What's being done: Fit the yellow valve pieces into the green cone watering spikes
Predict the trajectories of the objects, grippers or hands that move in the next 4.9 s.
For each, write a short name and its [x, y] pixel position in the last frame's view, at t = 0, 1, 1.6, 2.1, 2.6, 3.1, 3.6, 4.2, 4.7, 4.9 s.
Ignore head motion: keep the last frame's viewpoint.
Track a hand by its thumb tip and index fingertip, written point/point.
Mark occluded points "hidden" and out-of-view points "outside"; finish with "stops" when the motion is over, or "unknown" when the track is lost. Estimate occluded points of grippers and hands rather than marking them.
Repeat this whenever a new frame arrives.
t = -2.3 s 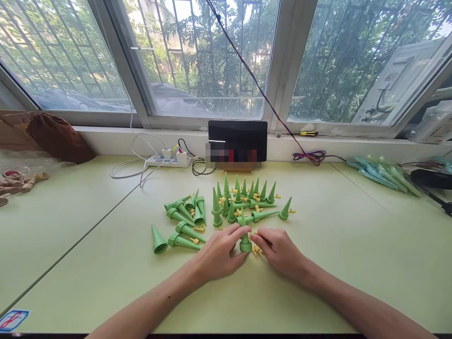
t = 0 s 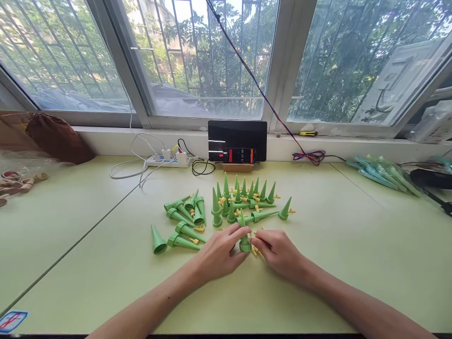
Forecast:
right hand: [252, 238]/[267, 252] [253, 237]/[267, 250] [252, 237]/[266, 251] [253, 235]/[270, 250] [252, 236]/[257, 247] [253, 235]/[257, 248] [249, 244]/[252, 246] [248, 247]/[256, 254] stops

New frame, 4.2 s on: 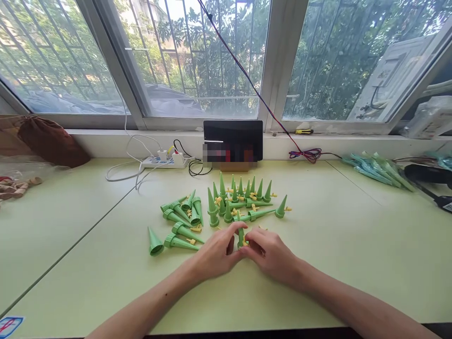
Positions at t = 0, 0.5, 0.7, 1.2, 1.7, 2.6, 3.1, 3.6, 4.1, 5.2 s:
green cone watering spike: [241, 237] [240, 238] [240, 239] [240, 239] [241, 239] [236, 240] [236, 242] [233, 236] [235, 238] [233, 233]
yellow valve piece: [246, 242] [245, 244] [245, 244] [246, 245] [246, 245] [245, 244] [245, 245] [242, 237] stops
left hand: [246, 249]/[248, 230] [244, 251]/[247, 231] [244, 251]/[247, 232] [245, 252]/[247, 232] [245, 252]/[247, 232] [239, 254]/[244, 239] [247, 257]/[243, 243] [244, 243]/[240, 233] [236, 231]/[235, 233] [236, 232]/[237, 232]
right hand: [245, 246]/[253, 253] [245, 248]/[255, 255] [246, 249]/[255, 256] [245, 249]/[254, 258] [245, 247]/[251, 257] [257, 224]/[257, 232] [259, 220]/[260, 231] [259, 221]/[262, 231] [260, 219]/[262, 229] [261, 226]/[263, 232]

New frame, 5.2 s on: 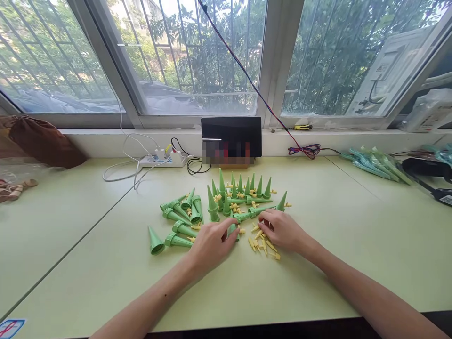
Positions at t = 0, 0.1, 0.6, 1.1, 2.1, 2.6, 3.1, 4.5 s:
green cone watering spike: [233, 230] [233, 229] [233, 233] [235, 233] [247, 236] [267, 212] [268, 211] [268, 208]
left hand: [237, 229]/[237, 229] [238, 229]/[237, 229] [241, 236]/[238, 236] [243, 237]/[241, 238] [246, 259]/[246, 260] [242, 240]/[251, 239] [242, 243]/[249, 246] [168, 248]/[185, 244]
right hand: [262, 223]/[263, 229] [262, 223]/[263, 229] [261, 222]/[262, 228] [260, 222]/[262, 229] [247, 234]/[259, 244] [269, 207]/[275, 218] [268, 207]/[271, 210] [252, 232]/[249, 239]

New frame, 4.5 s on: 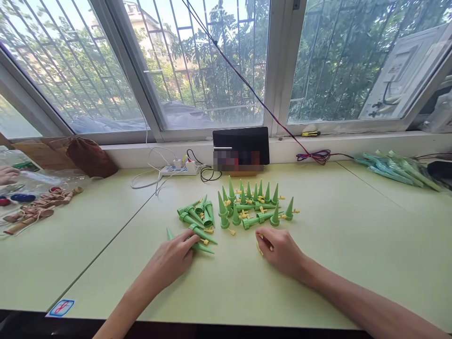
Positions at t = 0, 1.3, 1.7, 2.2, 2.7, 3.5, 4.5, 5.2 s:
green cone watering spike: [198, 246] [247, 230] [245, 227] [245, 229] [246, 226] [246, 226] [249, 230] [249, 231]
yellow valve piece: hidden hidden hidden hidden [263, 232] [273, 232] [257, 234] [255, 236]
left hand: [184, 249]/[199, 246] [252, 235]/[254, 234] [251, 230]/[255, 224] [247, 226]/[252, 224] [250, 233]/[249, 235] [250, 221]/[249, 223] [252, 227]/[248, 229] [252, 228]/[249, 233]
right hand: [261, 237]/[258, 243] [270, 222]/[265, 223] [266, 228]/[262, 233] [265, 229]/[262, 232] [266, 230]/[263, 231] [266, 227]/[261, 228] [263, 237]/[254, 238] [262, 239]/[255, 243]

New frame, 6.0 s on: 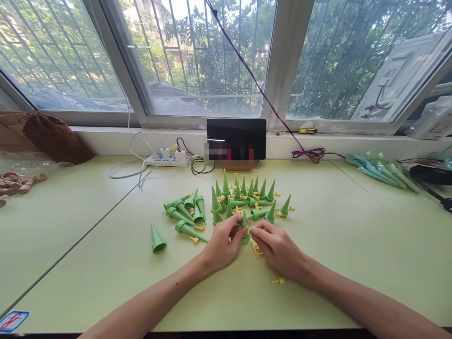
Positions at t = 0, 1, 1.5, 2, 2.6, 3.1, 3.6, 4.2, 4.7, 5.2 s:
green cone watering spike: [245, 231] [247, 228] [248, 229] [240, 222] [241, 221] [242, 223] [242, 225] stops
small yellow valve screw: [278, 281] [278, 281] [278, 281] hidden hidden [258, 231] [255, 232] [255, 235] stops
right hand: [256, 236]/[249, 241] [257, 234]/[251, 237] [257, 233]/[255, 241] [256, 285]/[270, 284] [257, 247]/[266, 259] [259, 231]/[257, 234] [259, 232]/[253, 235] [259, 234]/[255, 239] [258, 235]/[258, 244] [259, 234]/[260, 244]

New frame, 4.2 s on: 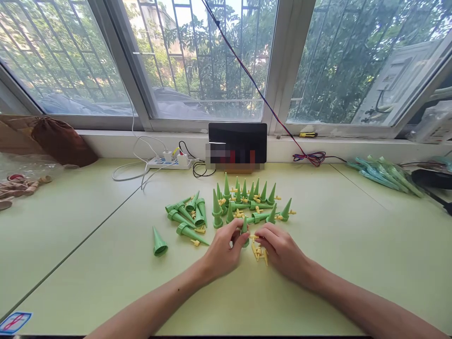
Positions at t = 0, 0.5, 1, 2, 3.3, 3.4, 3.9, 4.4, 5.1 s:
left hand: [247, 233]/[246, 235] [248, 234]/[246, 238] [249, 236]/[249, 237] [249, 238]/[249, 236] [249, 235]/[250, 232] [248, 234]/[250, 230] [248, 236]/[251, 232] [249, 237]/[251, 236] [251, 241]/[252, 242]
right hand: [260, 237]/[256, 242] [259, 238]/[259, 247] [260, 237]/[261, 248] [260, 236]/[261, 245] [259, 235]/[256, 238] [260, 235]/[255, 236] [262, 235]/[257, 239] [262, 236]/[259, 242] [264, 236]/[269, 251]

